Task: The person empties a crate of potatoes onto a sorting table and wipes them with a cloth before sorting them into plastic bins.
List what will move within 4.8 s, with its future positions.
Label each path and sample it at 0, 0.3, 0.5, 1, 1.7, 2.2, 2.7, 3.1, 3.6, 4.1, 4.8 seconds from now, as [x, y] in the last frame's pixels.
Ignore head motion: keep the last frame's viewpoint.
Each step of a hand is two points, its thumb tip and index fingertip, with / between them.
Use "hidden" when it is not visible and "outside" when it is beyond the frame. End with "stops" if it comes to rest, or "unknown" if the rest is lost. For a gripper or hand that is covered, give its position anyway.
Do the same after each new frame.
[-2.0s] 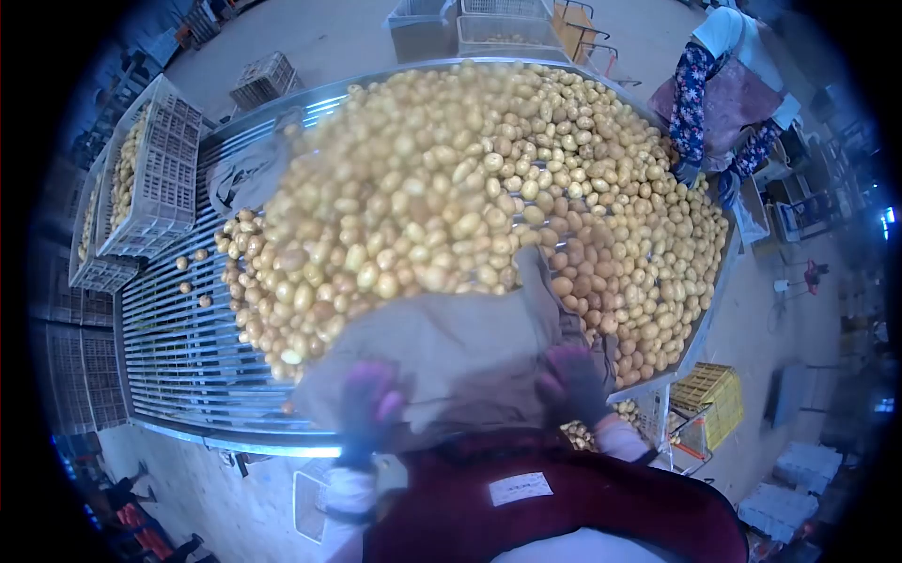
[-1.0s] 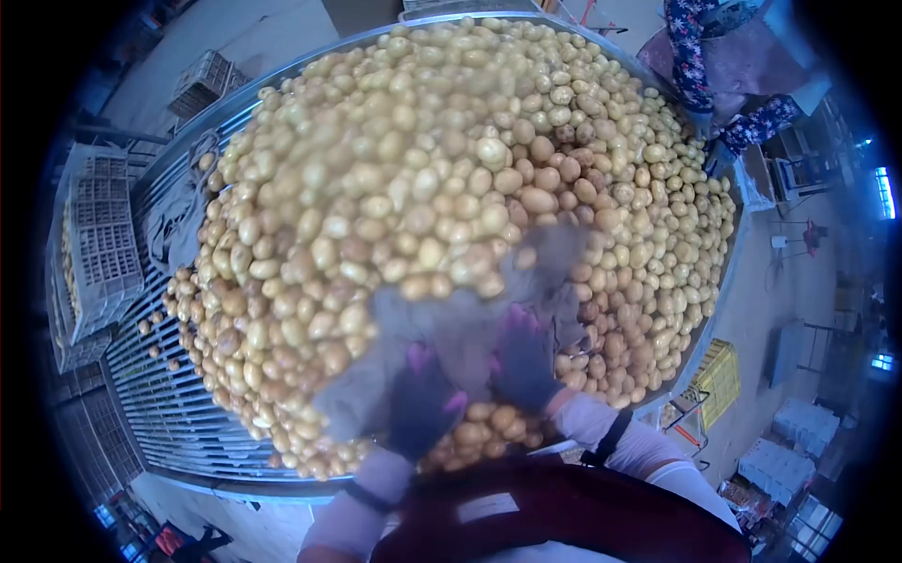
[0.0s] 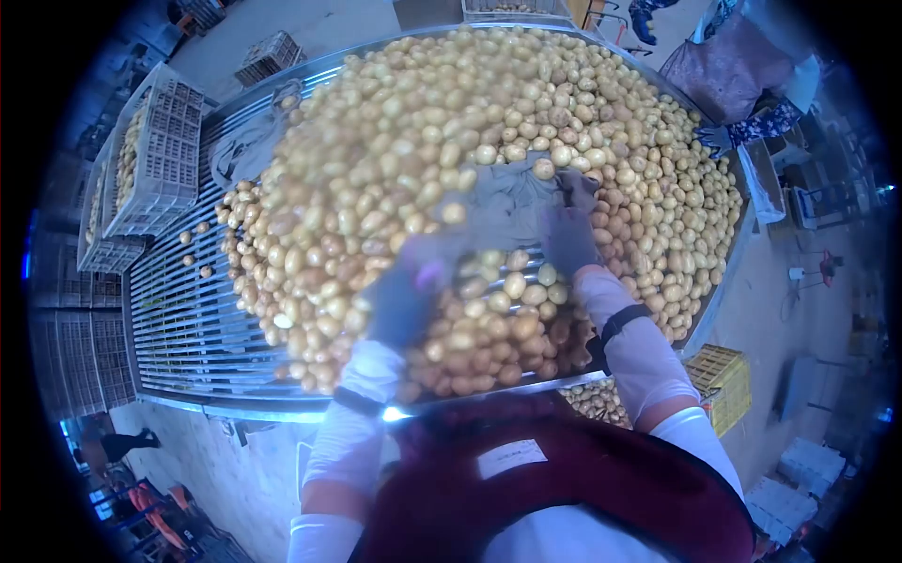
grey-brown cloth: [500, 208] [455, 248] [444, 318] [451, 270] [462, 277] [408, 308] [271, 221] [292, 196] [344, 229] [425, 209] [465, 185]
left hand: [436, 272]/[418, 243] [310, 321]/[302, 304] [324, 383]/[315, 377] [432, 279]/[410, 287] [408, 296]/[391, 272] [312, 374]/[289, 355] [224, 238]/[200, 226] [270, 186]/[270, 185] [353, 262]/[354, 253] [422, 176]/[407, 184] [496, 217]/[486, 211]
right hand: [548, 230]/[548, 218] [565, 267]/[564, 256] [593, 339]/[594, 324] [487, 210]/[491, 179] [513, 234]/[520, 222] [481, 245]/[486, 226] [312, 148]/[314, 120] [303, 135]/[327, 125] [372, 191]/[402, 195] [482, 156]/[487, 123] [520, 184]/[519, 153]

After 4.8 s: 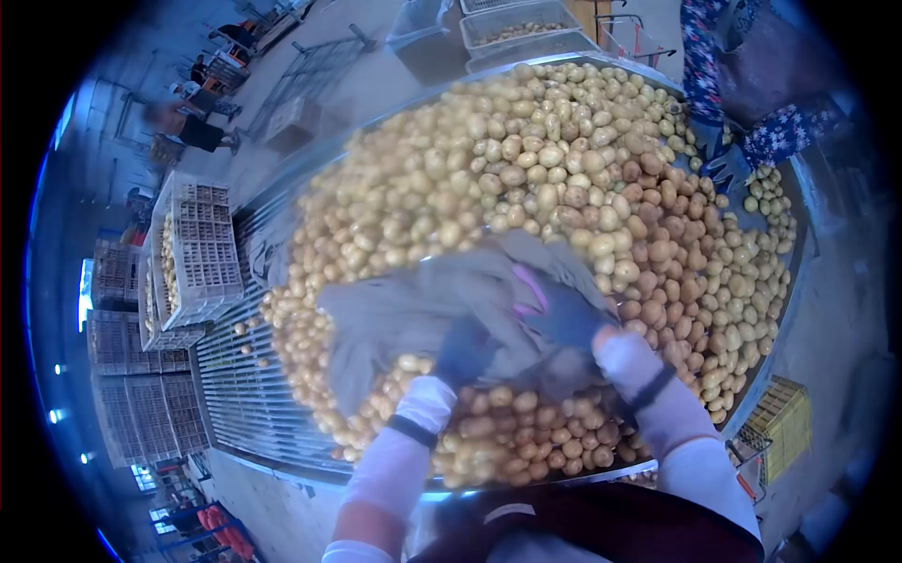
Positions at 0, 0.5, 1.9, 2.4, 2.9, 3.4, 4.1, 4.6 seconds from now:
grey-brown cloth: [465, 312] [555, 291] [424, 417] [443, 316] [456, 347] [410, 450] [319, 457] [290, 438]
left hand: [503, 340]/[496, 327] [598, 287]/[589, 272] [431, 446]/[405, 413] [450, 346]/[432, 319] [456, 368]/[449, 341] [387, 463]/[387, 440] [312, 453]/[300, 434] [327, 464]/[310, 461]
right hand: [520, 310]/[520, 266] [615, 270]/[623, 242] [506, 431]/[492, 395] [506, 307]/[498, 273] [507, 347]/[489, 318] [519, 422]/[517, 397] [463, 480]/[448, 457] [469, 374]/[462, 341]

